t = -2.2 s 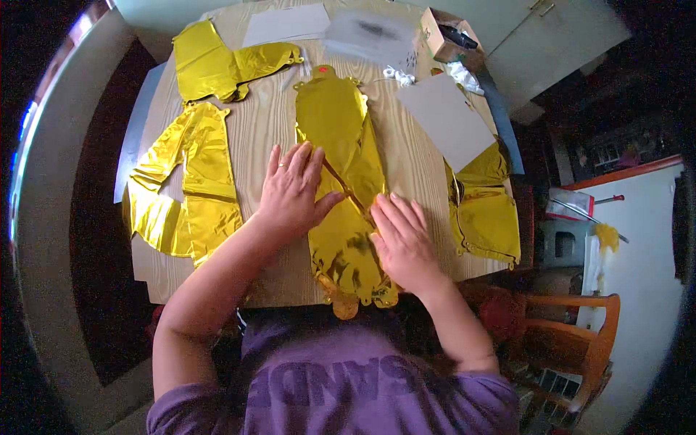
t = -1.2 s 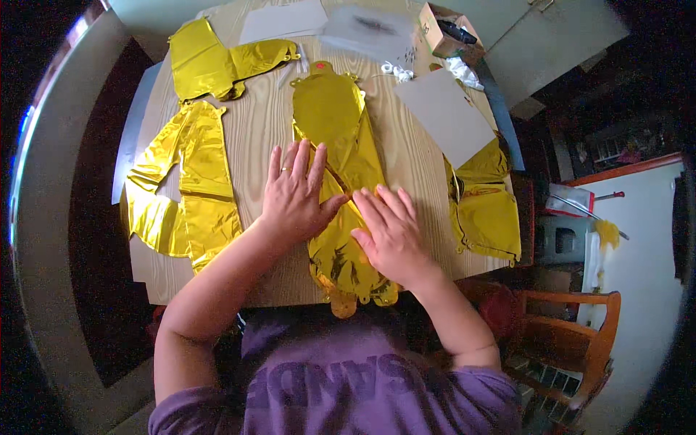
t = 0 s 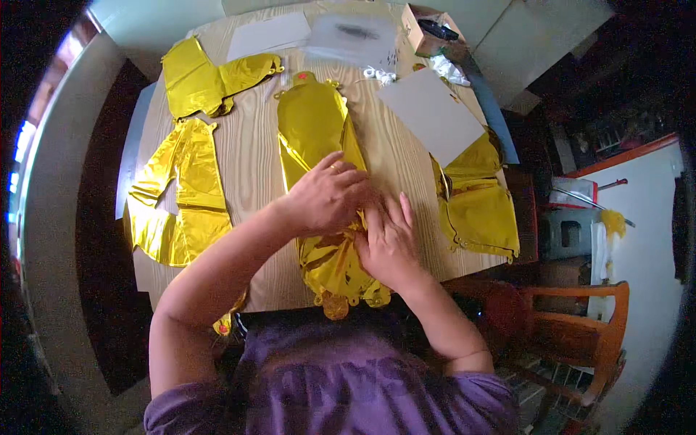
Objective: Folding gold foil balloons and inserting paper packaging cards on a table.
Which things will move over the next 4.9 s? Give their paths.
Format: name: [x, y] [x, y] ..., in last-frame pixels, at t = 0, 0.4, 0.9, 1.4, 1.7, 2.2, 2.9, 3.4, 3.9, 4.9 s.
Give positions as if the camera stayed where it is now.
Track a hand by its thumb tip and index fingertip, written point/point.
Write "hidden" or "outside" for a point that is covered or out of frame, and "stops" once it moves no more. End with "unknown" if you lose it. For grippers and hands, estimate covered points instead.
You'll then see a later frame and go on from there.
gold foil letter balloon: [326, 194] [327, 194] [328, 195] [329, 197] [332, 199] [333, 187] [335, 195] [335, 195] [335, 195] [336, 223]
FALL paper packaging card: [432, 114] [432, 114] [432, 114] [432, 114] [432, 114] [431, 114] [475, 136] [352, 198] [344, 203] [339, 176]
left hand: [351, 211]/[370, 187] [348, 147]/[353, 132] [362, 195]/[371, 157] [356, 199]/[366, 160] [341, 182]/[351, 145] [322, 234]/[322, 206] [314, 225]/[319, 199] [249, 217]/[244, 189] [305, 257]/[305, 226] [297, 235]/[304, 218]
right hand: [357, 233]/[369, 195] [354, 233]/[366, 195] [353, 236]/[364, 197] [381, 299]/[390, 248] [391, 272]/[391, 235] [452, 121]/[473, 103] [528, 128]/[510, 78] [287, 141]/[307, 153] [355, 286]/[358, 252] [378, 252]/[378, 234]

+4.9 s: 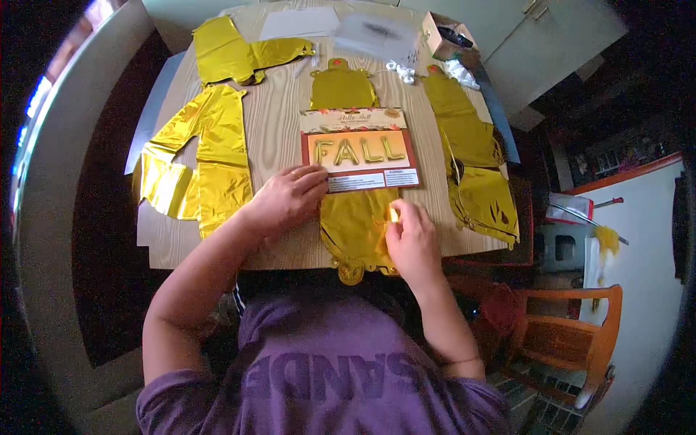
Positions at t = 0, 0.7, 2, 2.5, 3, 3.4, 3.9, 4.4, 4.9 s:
gold foil letter balloon: [352, 194] [356, 204] [370, 234] [364, 185] [369, 207] [373, 162] [351, 181] stops
FALL paper packaging card: [359, 150] [357, 158] [365, 187] [365, 187] [372, 217] [374, 190] [337, 203] [339, 201] [347, 199]
left hand: [314, 198]/[324, 182] [300, 235]/[322, 202] [323, 240]/[328, 225] [329, 245]/[343, 215] [330, 272]/[352, 250] [358, 276]/[375, 243] [326, 263]/[346, 238] [297, 236]/[312, 197] [294, 237]/[307, 204]
right hand: [392, 222]/[394, 203] [390, 267]/[386, 255] [406, 234]/[405, 221] [400, 221]/[409, 213] [384, 254]/[382, 235] [413, 222]/[396, 209] [382, 247]/[375, 253] [360, 255]/[358, 237] [366, 245]/[362, 224]

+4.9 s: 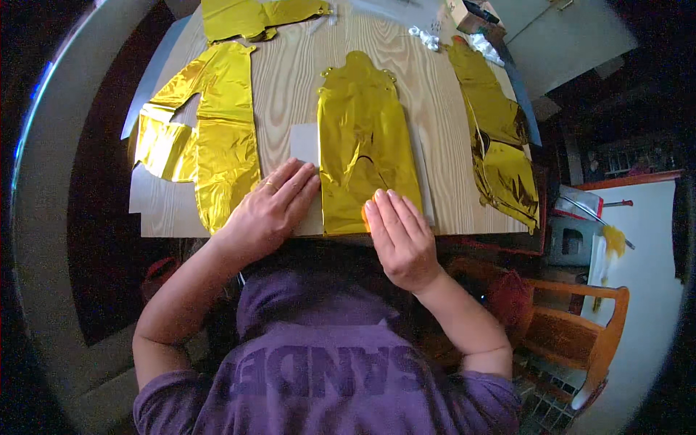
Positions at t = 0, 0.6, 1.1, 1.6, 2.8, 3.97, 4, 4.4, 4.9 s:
gold foil letter balloon: [365, 152] [362, 147] [346, 142] [328, 137] [336, 142] [350, 161] [349, 162] [352, 139] [361, 153]
FALL paper packaging card: [359, 174] [358, 173] [347, 170] [334, 169] [336, 171] [362, 172] [369, 159] [406, 179] [355, 210]
left hand: [297, 210]/[315, 176] [294, 213]/[319, 182] [321, 252]/[332, 217] [323, 225]/[324, 207] [329, 236]/[341, 197] [318, 250]/[338, 218] [318, 250]/[337, 219] [320, 205]/[327, 174] [344, 261]/[341, 199]
right hand: [375, 225]/[373, 202] [375, 226]/[372, 195] [372, 229]/[357, 197] [334, 267]/[322, 225] [387, 125]/[386, 104] [421, 142]/[423, 148] [426, 135]/[427, 141] [465, 152]/[465, 158] [367, 234]/[371, 183]

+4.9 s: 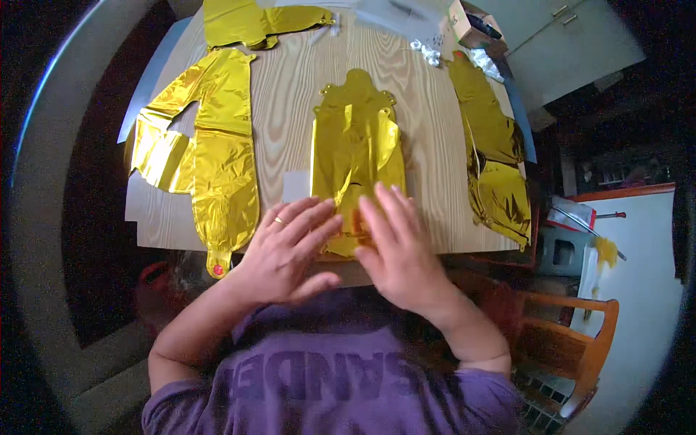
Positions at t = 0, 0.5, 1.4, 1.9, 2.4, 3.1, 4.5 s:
gold foil letter balloon: [357, 169] [349, 192] [361, 246] [347, 262] [352, 274] [354, 325] [362, 235]
FALL paper packaging card: [350, 226] [351, 228] [359, 288] [349, 306] [352, 314] [354, 329] [361, 243]
left hand: [338, 276]/[336, 215] [324, 267]/[331, 214] [292, 270]/[254, 206] [311, 271]/[282, 222] [310, 281]/[303, 229] [308, 308]/[301, 300] [356, 219]/[361, 169]
right hand: [361, 249]/[366, 200] [428, 247]/[437, 252] [414, 308]/[417, 280] [413, 293]/[410, 270] [397, 295]/[420, 234] [412, 305]/[415, 295] [411, 261]/[410, 253]

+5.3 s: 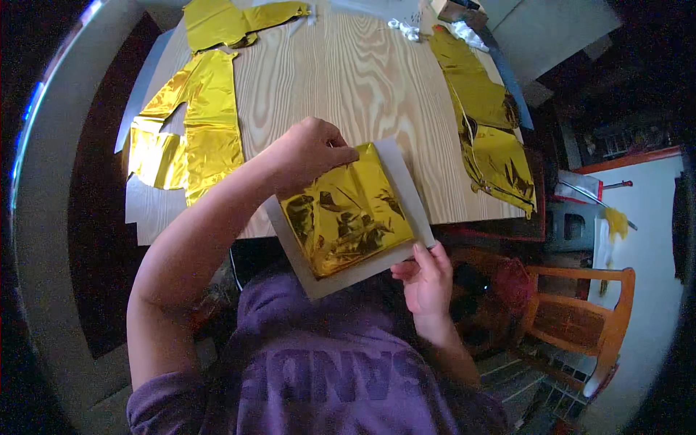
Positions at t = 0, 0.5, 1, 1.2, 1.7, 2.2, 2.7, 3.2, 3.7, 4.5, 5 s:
gold foil letter balloon: [345, 212] [349, 212] [362, 195] [364, 185] [367, 179] [369, 179] [362, 177] stops
FALL paper packaging card: [348, 217] [356, 218] [364, 206] [365, 195] [364, 191] [364, 189] [364, 189] [364, 189] [364, 189] [395, 192] [533, 134]
left hand: [354, 156]/[335, 160] [349, 152]/[332, 166] [347, 147]/[321, 138] [350, 153]/[329, 125] [368, 199]/[371, 141] [368, 202]/[368, 143] [405, 198]/[374, 134] [363, 193]/[326, 134] [368, 189]/[346, 133] stops
right hand: [421, 243]/[416, 235] [408, 234]/[409, 227] [417, 222]/[414, 219] [411, 223]/[411, 220] [448, 235]/[462, 228] [366, 180]/[390, 133] [367, 185]/[387, 133] [371, 178]/[395, 131] [427, 233]/[414, 242] [442, 223]/[440, 225] [575, 196]/[572, 197]

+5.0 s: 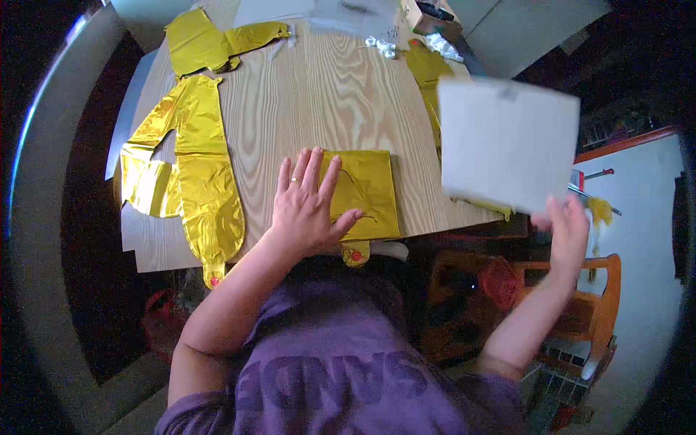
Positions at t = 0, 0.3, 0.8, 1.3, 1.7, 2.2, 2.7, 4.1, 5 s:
gold foil letter balloon: [349, 196] [346, 195] [340, 192] [345, 172] [340, 169] [335, 171] [336, 174] [338, 170] [345, 162]
FALL paper packaging card: [507, 145] [387, 104] [341, 180] [340, 171] stops
right hand: [551, 197]/[548, 198] [429, 134]/[437, 140] [389, 164]/[391, 147] [369, 143]/[357, 122] [367, 141]/[357, 119] [362, 137]/[357, 116] [346, 178]/[349, 131] [389, 84]/[392, 83] [365, 247]/[361, 193]

